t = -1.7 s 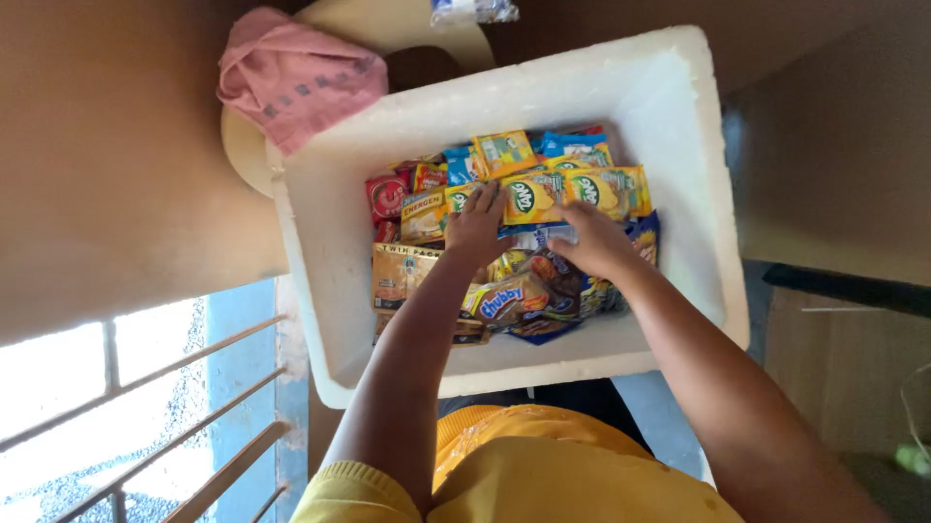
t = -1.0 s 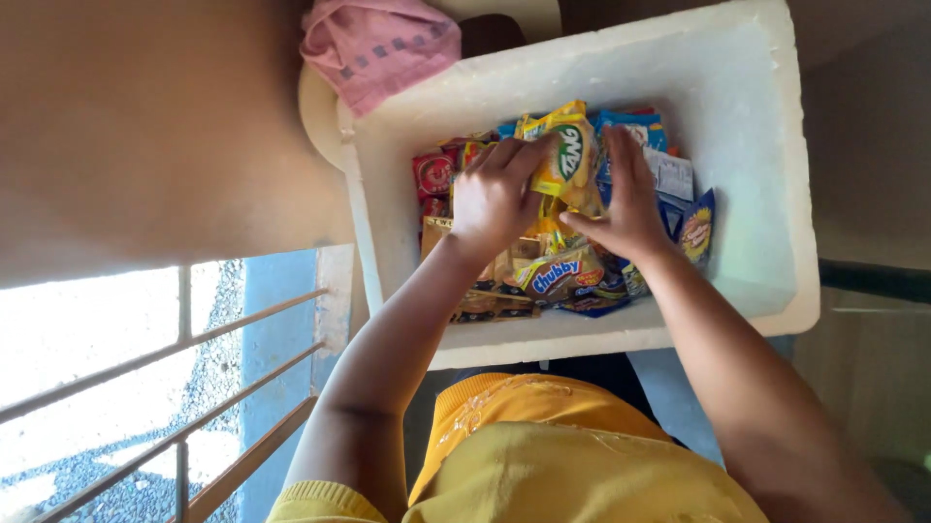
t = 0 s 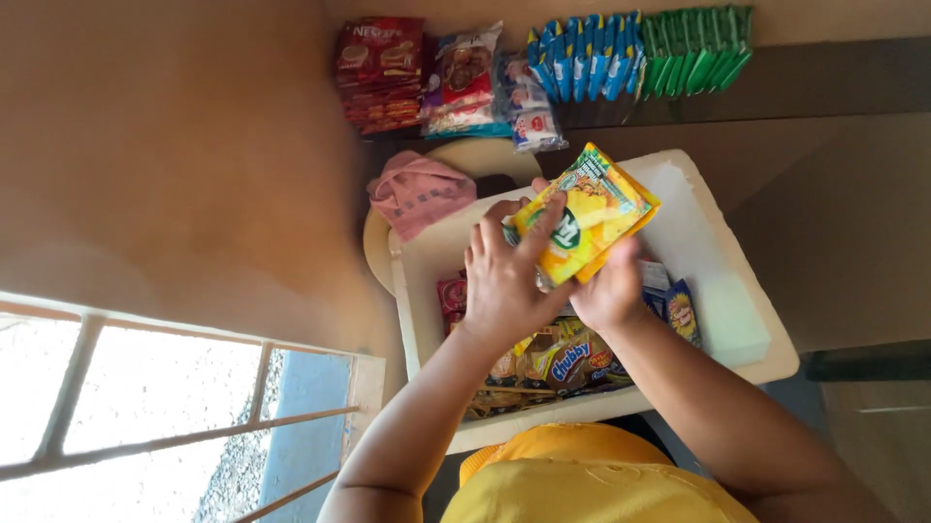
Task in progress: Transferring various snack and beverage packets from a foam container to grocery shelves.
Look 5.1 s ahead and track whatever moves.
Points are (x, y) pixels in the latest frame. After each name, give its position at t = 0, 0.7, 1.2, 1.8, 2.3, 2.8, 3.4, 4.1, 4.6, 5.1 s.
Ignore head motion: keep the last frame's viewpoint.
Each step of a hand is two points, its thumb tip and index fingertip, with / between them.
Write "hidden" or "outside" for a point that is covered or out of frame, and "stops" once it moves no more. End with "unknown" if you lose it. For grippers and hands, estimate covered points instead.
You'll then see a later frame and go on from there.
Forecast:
yellow Tang sachet strip: (585, 215) (601, 239) (603, 225) (598, 250) (655, 188) (586, 256) (662, 190) (611, 253) (650, 220) (651, 228)
left hand: (572, 283)/(557, 197) (555, 278)/(537, 248) (525, 210)/(534, 197) (584, 207)/(562, 199) (549, 238)/(559, 231) (584, 208)/(564, 203) (574, 262)/(565, 239) (604, 211)/(559, 210) (565, 282)/(552, 250) (650, 320)/(658, 239)
right hand: (648, 232)/(580, 174) (630, 194)/(640, 151) (621, 202)/(627, 169) (646, 219)/(617, 173) (702, 151)/(711, 117) (610, 220)/(614, 183) (691, 170)/(707, 133) (660, 243)/(633, 189) (689, 194)/(727, 155) (653, 234)/(673, 188)

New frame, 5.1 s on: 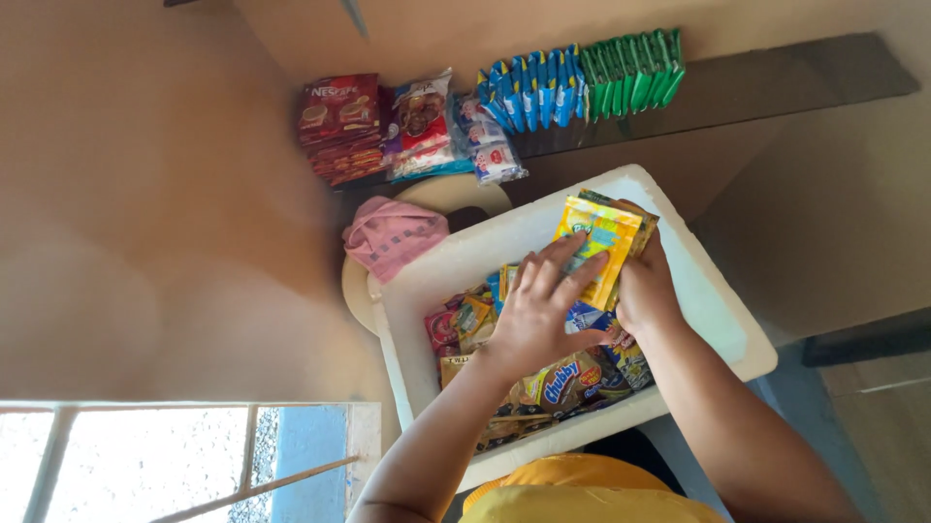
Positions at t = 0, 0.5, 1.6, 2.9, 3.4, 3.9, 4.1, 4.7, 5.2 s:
yellow Tang sachet strip: (601, 244) (595, 230) (688, 131) (580, 79) (461, 93) (458, 109) (456, 116) (455, 114) (463, 123)
left hand: (611, 333)/(600, 258) (615, 281)/(575, 223) (674, 164)/(672, 123) (571, 115)/(560, 84) (454, 121)/(439, 92) (450, 140)/(440, 104) (453, 146)/(443, 118) (463, 151)/(442, 109) (513, 157)/(517, 119)
right hand: (608, 248)/(620, 202) (622, 259)/(614, 221) (677, 174)/(702, 133) (576, 122)/(594, 71) (467, 132)/(465, 80) (463, 141)/(462, 96) (464, 150)/(461, 91) (474, 147)/(471, 80) (673, 73)/(683, 76)

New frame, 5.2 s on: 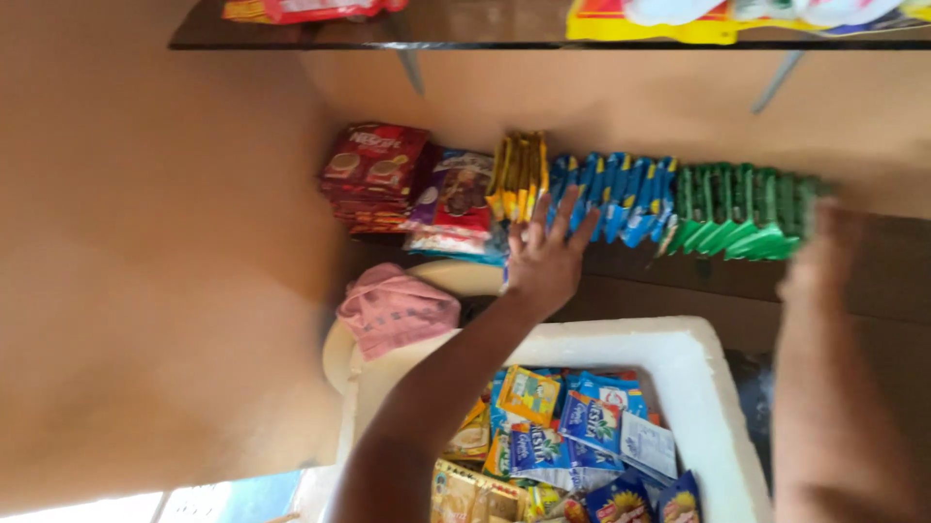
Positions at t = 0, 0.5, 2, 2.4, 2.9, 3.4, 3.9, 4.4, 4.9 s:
blue Nestea sachet strip: (585, 436) (585, 436) (585, 436) (585, 436) (585, 436) (585, 436) (625, 428) (588, 430) (570, 471)
row of green snack packets: (745, 212) (773, 230) (797, 240) (831, 236) (897, 301) stops
left hand: (575, 251)/(595, 211) (700, 262)/(709, 224) (754, 295)/(738, 249) (731, 285)/(729, 261) (649, 348)/(652, 335) (572, 444)/(557, 403) (565, 441)/(539, 412) (537, 441)/(534, 438) (548, 482)/(545, 478)
right hand: (826, 199)/(836, 200) (769, 249)/(801, 206) (784, 271)/(794, 226) (787, 271)/(850, 221) (764, 359)/(801, 320) (600, 484)/(598, 444) (601, 490)/(595, 462) (605, 486)/(609, 443) outside/(611, 402)

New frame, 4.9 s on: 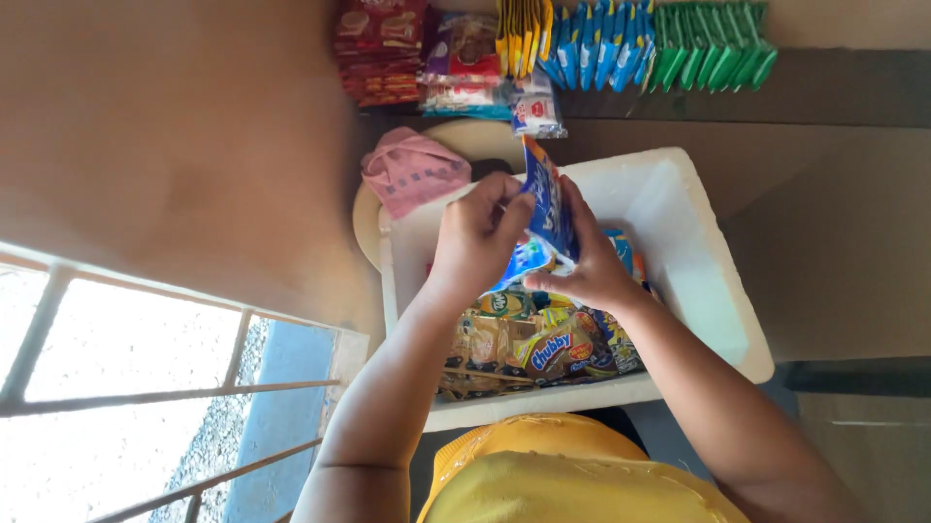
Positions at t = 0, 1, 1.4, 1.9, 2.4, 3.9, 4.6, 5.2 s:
blue Nestea sachet strip: (543, 215) (560, 176) (544, 219) (612, 239) (678, 187) (634, 203) (665, 194) (624, 217)
left hand: (530, 203)/(527, 209) (544, 195)/(532, 179) (510, 150)/(506, 152) (570, 239)/(550, 254) (595, 248)/(591, 241) (570, 176)/(589, 174) (597, 245)/(598, 200) (580, 184)/(606, 160)
right hand: (526, 285)/(567, 179) (595, 130)/(619, 66) (558, 260)/(557, 244) (660, 195)/(682, 201) (849, 102)/(859, 97) (705, 181)/(680, 162) (737, 171)/(706, 139) (674, 191)/(647, 162)

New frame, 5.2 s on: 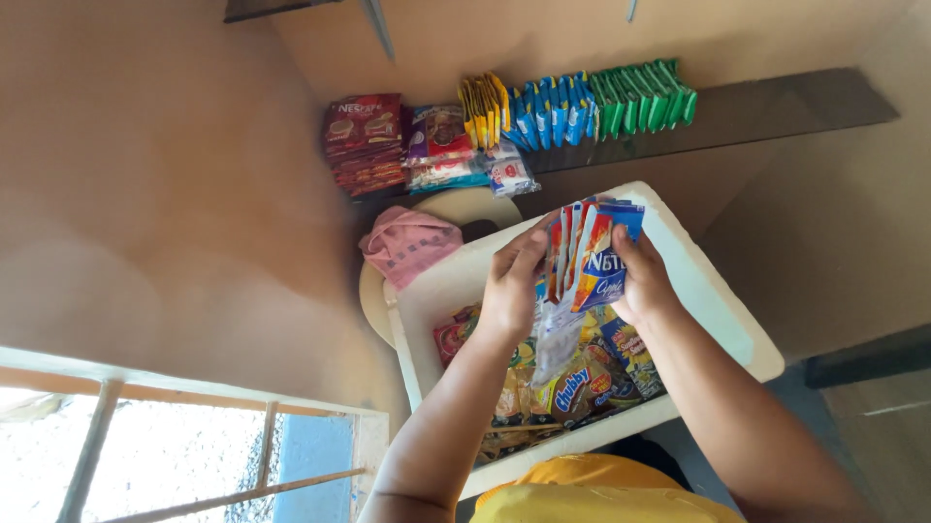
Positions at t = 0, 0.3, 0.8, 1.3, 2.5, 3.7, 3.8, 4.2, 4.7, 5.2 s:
blue Nestea sachet strip: (589, 259) (611, 235) (596, 256) (629, 228) (630, 191) (447, 73) (435, 79) (430, 82) (429, 97) (432, 88)
left hand: (544, 239)/(561, 215) (564, 267)/(558, 220) (535, 255)/(540, 238) (562, 334)/(557, 277) (619, 251)/(573, 205) (454, 136)/(419, 99) (448, 136)/(416, 99) (451, 145)/(416, 103) (435, 158)/(426, 117) (440, 154)/(410, 113)
right hand: (622, 229)/(598, 210) (652, 211)/(613, 199) (641, 224)/(600, 223) (669, 204)/(636, 194) (627, 204)/(592, 206) (458, 139)/(442, 116) (456, 148)/(445, 126) (450, 155)/(444, 98) (454, 146)/(437, 111) (466, 149)/(463, 88)

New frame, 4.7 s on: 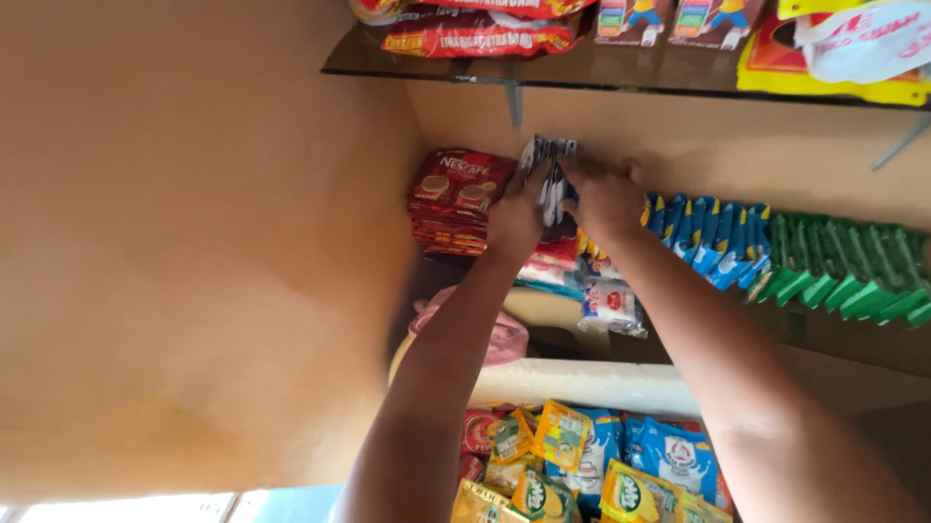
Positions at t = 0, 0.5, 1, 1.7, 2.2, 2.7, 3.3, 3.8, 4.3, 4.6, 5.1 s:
blue Nestea sachet strip: (548, 177) (553, 197) hidden hidden hidden hidden (527, 374) stops
small yellow sachet: (561, 434) (561, 434) (564, 418) (567, 400) (730, 504) outside outside outside stops
yellow Tang sachet strip: (652, 497) (652, 497) (652, 497) (652, 497) (656, 494) (639, 489) outside outside outside outside outside
left hand: (534, 207)/(543, 158) (540, 214)/(523, 157) (589, 406)/(600, 389) (559, 415)/(550, 404) (640, 460)/(646, 448) (618, 515)/(602, 465) outside/(559, 467) (511, 477)/(528, 434) (557, 473)/(532, 460) outside/(624, 457) outside/(588, 513)
right hand: (562, 206)/(559, 158) (574, 223)/(604, 150) (589, 406)/(589, 374) (607, 472)/(614, 452) (739, 502)/(749, 492) outside outside/(626, 442) (611, 509)/(597, 431) outside/(686, 430) outside/(655, 455) outside/(592, 463)

